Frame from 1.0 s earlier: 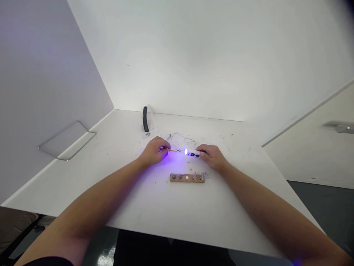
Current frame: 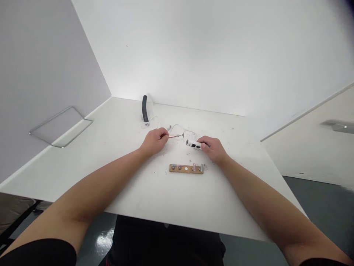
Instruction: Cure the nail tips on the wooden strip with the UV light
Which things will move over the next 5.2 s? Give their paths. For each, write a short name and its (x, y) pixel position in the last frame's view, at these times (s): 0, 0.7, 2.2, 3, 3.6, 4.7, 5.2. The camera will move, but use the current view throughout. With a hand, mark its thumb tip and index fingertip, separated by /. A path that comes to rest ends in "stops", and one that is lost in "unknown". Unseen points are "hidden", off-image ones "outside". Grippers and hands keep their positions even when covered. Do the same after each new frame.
white UV light pen: (196, 146) (200, 138) hidden hidden hidden (189, 144) (189, 144)
thin rose-gold holder stick: (173, 137) (173, 137) (180, 144) (180, 148) (181, 148) (169, 135) (169, 135)
nail tip on small metal stand: (183, 135) (182, 136) (188, 143) (188, 144) (189, 146) (186, 166) (184, 167)
left hand: (166, 136)/(168, 138) (166, 136)/(168, 138) (174, 143)/(177, 145) (175, 146)/(179, 148) (177, 147)/(181, 150) (164, 134)/(168, 136) (163, 134)/(167, 136)
right hand: (200, 143)/(197, 145) (202, 136)/(203, 136) (190, 146)/(189, 140) (190, 148)/(190, 138) (193, 148)/(192, 139) (191, 164)/(178, 148) (190, 166)/(176, 151)

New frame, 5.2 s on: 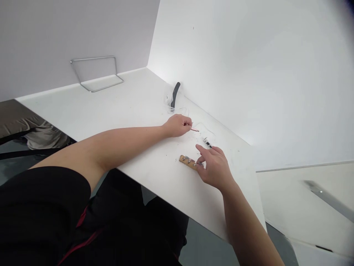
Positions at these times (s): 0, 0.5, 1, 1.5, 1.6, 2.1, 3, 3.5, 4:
right hand: (201, 164)/(196, 146) (198, 164)/(191, 148) (208, 173)/(207, 152) (205, 168)/(200, 155) stops

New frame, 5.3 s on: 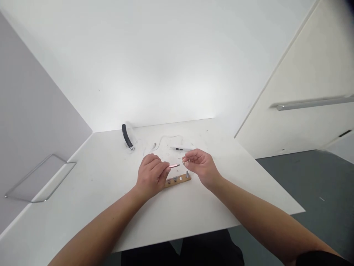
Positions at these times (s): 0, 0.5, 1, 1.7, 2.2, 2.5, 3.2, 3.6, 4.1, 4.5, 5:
thin rose-gold holder stick: (173, 166) (174, 166) (160, 153) stops
pink nail tip on small metal stand: (183, 161) (182, 161) (169, 147) stops
left hand: (168, 168)/(169, 167) (169, 169)/(171, 167) (156, 157)/(158, 157) (158, 156)/(160, 155) (159, 156)/(159, 154) (159, 157)/(159, 154) stops
right hand: (185, 163)/(186, 157) (183, 164)/(184, 158) (189, 155)/(187, 151) (182, 149)/(182, 145) (184, 148)/(183, 144) (185, 150)/(183, 146) (191, 155)/(187, 149) stops

